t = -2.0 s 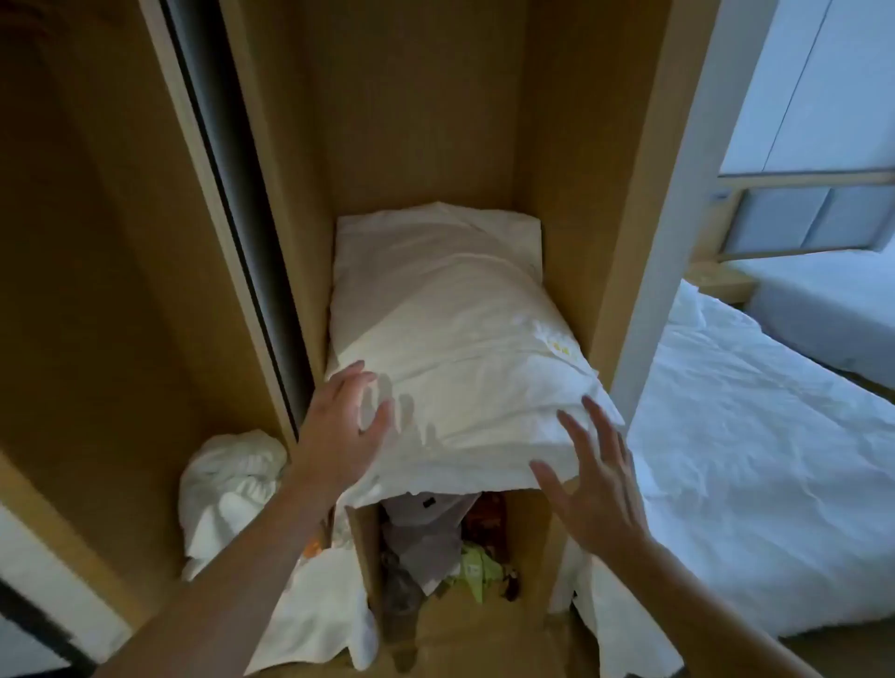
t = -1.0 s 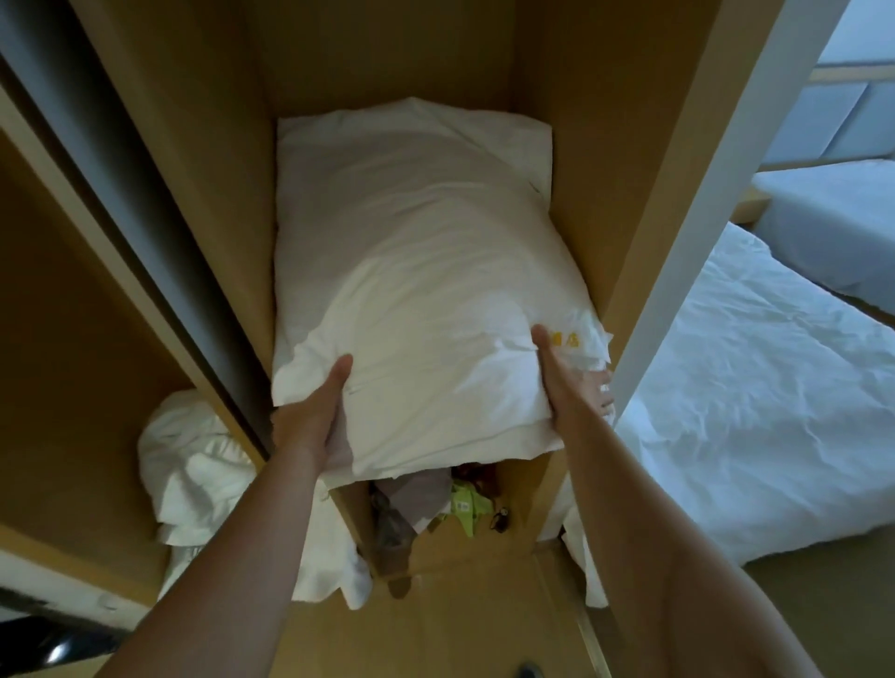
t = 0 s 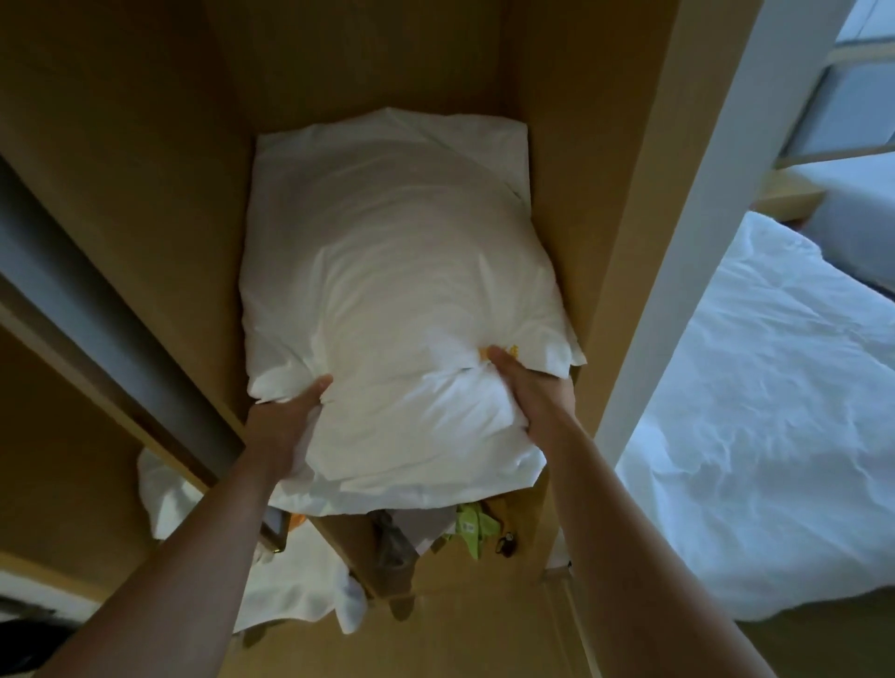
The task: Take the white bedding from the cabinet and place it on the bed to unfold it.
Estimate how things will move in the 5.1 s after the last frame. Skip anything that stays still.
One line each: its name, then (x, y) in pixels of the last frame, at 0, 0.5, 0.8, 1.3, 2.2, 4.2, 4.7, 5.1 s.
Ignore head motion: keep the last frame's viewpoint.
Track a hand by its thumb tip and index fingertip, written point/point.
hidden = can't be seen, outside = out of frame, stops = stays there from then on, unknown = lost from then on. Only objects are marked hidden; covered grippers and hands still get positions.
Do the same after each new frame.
white duvet cover with yellow logo: (403, 273) (399, 286) (399, 284) (401, 262) (287, 556) hidden outside outside
white quilted duvet: (406, 492) (415, 500) (421, 490) (417, 477) outside hidden outside outside
left hand: (331, 372)/(288, 396) (299, 373)/(264, 413) (312, 362)/(289, 407) (317, 350)/(294, 373) (130, 570)/(154, 543) outside outside outside
right hand: (490, 346)/(526, 364) (507, 331)/(540, 367) (485, 331)/(522, 356) (496, 321)/(512, 330) outside unknown

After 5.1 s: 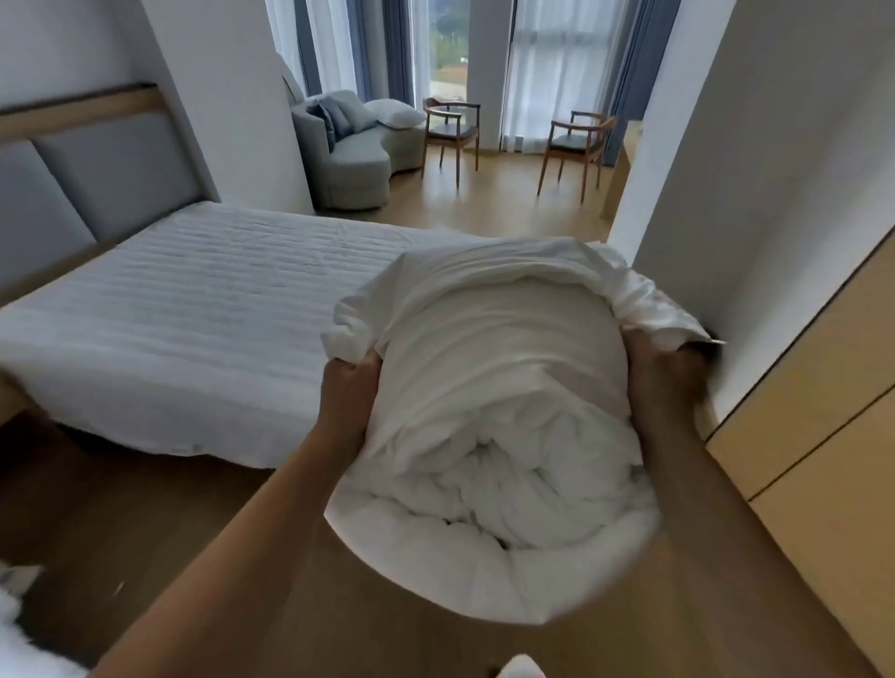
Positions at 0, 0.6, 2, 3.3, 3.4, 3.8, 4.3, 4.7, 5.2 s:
white duvet cover with yellow logo: (503, 268) (357, 122) (326, 222) (298, 209) (298, 214) (284, 214) (295, 216) (308, 235) (311, 238)
white quilted duvet: (492, 454) (353, 216) (316, 307) (268, 316) stops
left hand: (379, 347)/(385, 369) (303, 158)/(304, 166) (284, 248)/(285, 252) (254, 225)/(260, 221) (252, 222)/(256, 212) (233, 229)/(248, 217) (252, 233)/(265, 223) (263, 248)/(268, 236) (268, 254)/(265, 241)
right hand: (626, 319)/(641, 305) (408, 153)/(409, 156) (352, 243)/(362, 260) (232, 247)/(269, 228) (234, 246)/(266, 230) (258, 256)/(265, 249) (254, 234)/(264, 226) (334, 248)/(365, 258) (344, 241)/(365, 259)

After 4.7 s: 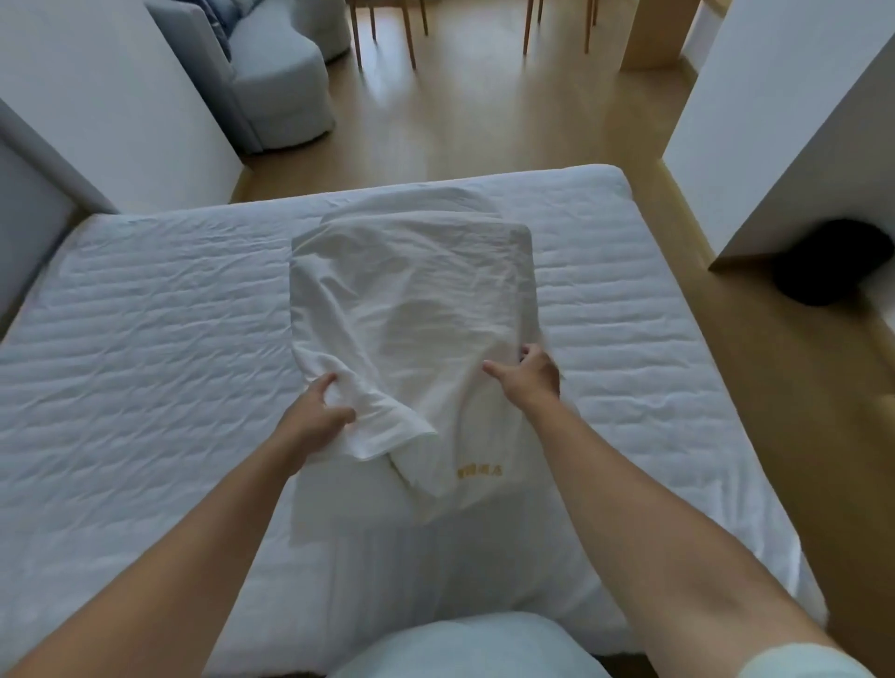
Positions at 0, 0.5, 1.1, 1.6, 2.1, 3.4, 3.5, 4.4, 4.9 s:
white duvet cover with yellow logo: (415, 343) (416, 343) (415, 343) (412, 359) (391, 391) (108, 493) (67, 523) outside (4, 363)
left hand: (351, 415)/(333, 369) (361, 418)/(326, 376) (383, 361)/(353, 324) (345, 364)/(366, 368) (361, 301)/(368, 293) outside outside outside outside
right hand: (481, 358)/(529, 347) (487, 332)/(522, 343) (381, 404)/(367, 401) (446, 342)/(505, 269) (369, 330)/(370, 310) outside outside outside outside

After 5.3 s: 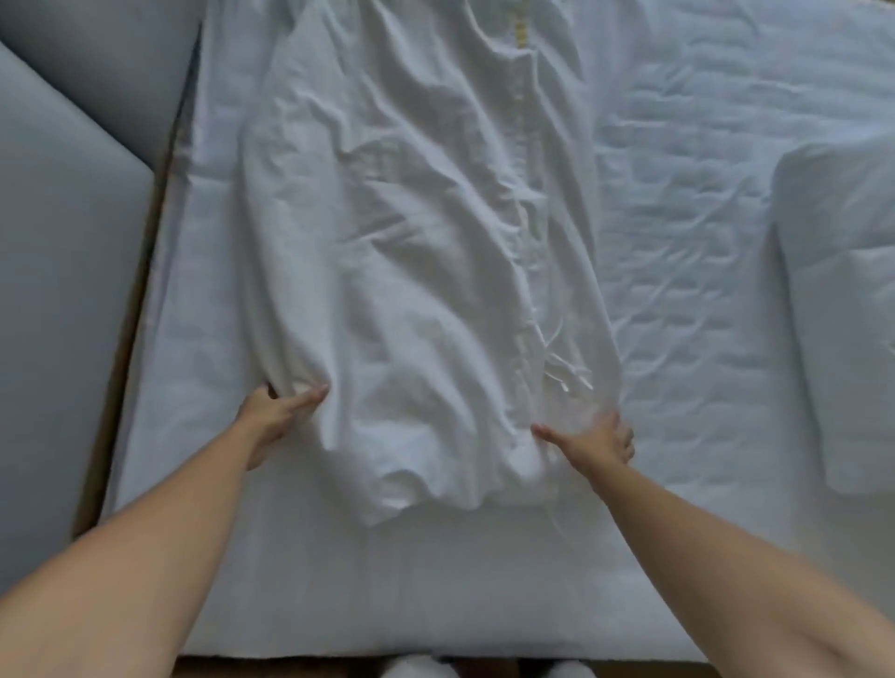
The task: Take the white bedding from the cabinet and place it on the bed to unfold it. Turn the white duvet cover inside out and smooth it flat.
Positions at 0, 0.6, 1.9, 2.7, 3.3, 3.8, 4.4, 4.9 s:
white duvet cover with yellow logo: (427, 252) (386, 261) (380, 301) (366, 302) (484, 73) stops
white quilted duvet: (842, 315) (842, 315) (842, 315) (842, 315) (842, 315) (889, 258) outside (873, 299)
left hand: (327, 393)/(312, 394) (231, 447)/(148, 383) (227, 429)/(174, 435) (285, 521)/(279, 519) (863, 581)/(855, 590) outside outside outside
right hand: (529, 428)/(609, 415) (496, 459)/(502, 453) (505, 466)/(508, 474) (477, 504)/(479, 499) outside outside outside outside

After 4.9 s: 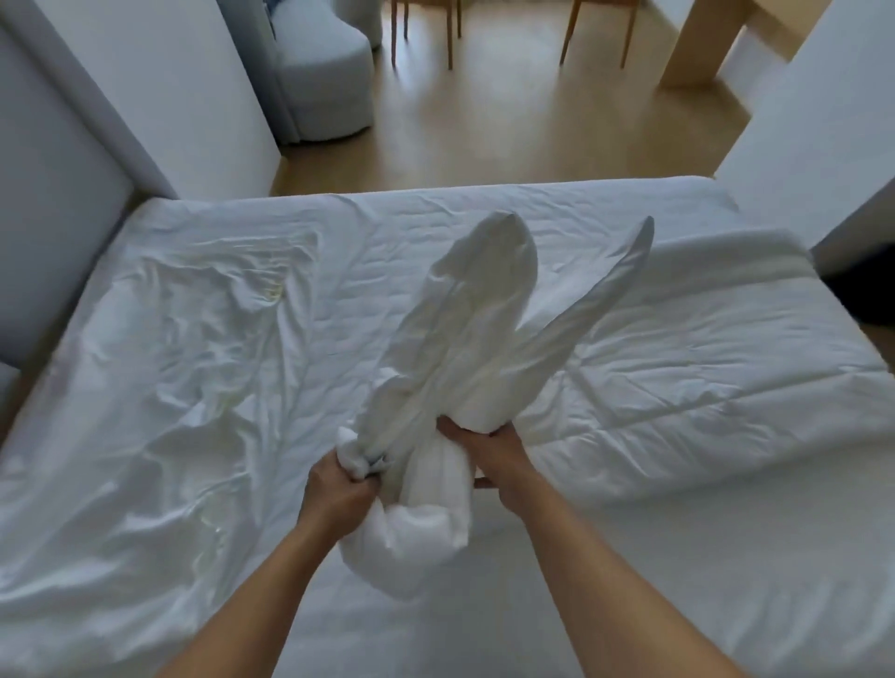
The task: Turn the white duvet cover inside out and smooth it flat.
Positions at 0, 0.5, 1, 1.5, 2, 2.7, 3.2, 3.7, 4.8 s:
white quilted duvet: (587, 363) (460, 322) (443, 381) (430, 383) (378, 391) (338, 404) (331, 412) (339, 443) (619, 492)
left hand: (376, 475)/(368, 464) outside/(5, 292) (158, 418)/(142, 359) (194, 474)/(205, 425) (193, 521)/(190, 502) (118, 515)/(104, 474) (180, 601)/(217, 574) (319, 618)/(354, 515) outside/(805, 648)
right hand: (436, 420)/(472, 409) (121, 329)/(149, 308) (154, 447)/(180, 445) (307, 443)/(329, 444) (337, 471)/(358, 470) (222, 515)/(245, 516) (247, 476)/(273, 482) (319, 564)/(311, 552) outside

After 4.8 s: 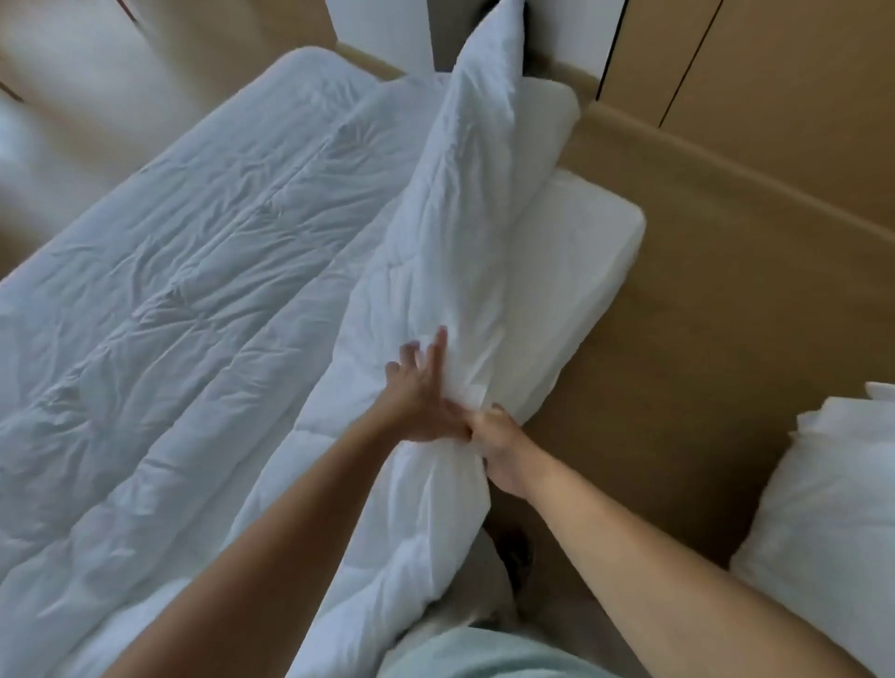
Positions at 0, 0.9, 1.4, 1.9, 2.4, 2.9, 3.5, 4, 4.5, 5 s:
white quilted duvet: (308, 350) (487, 178) (589, 131) (579, 114) (484, 163) (419, 99) (289, 23) (206, 19) (175, 17) (217, 107)
left hand: (467, 428)/(438, 338) (608, 296)/(614, 289) (706, 200)/(694, 200) (706, 102)/(714, 100) (526, 110)/(525, 128) (442, 65)/(443, 115) outside (234, 10)/(244, 22) (193, 51)/(204, 59) (170, 90)/(174, 100)
right hand: (439, 398)/(433, 407) (611, 156)/(605, 194) (729, 117)/(726, 140) (764, 114)/(766, 115) (632, 99)/(609, 82) (480, 17)/(450, 25) outside (202, 10)/(188, 37) (183, 49)/(188, 44) (166, 132)/(147, 147)

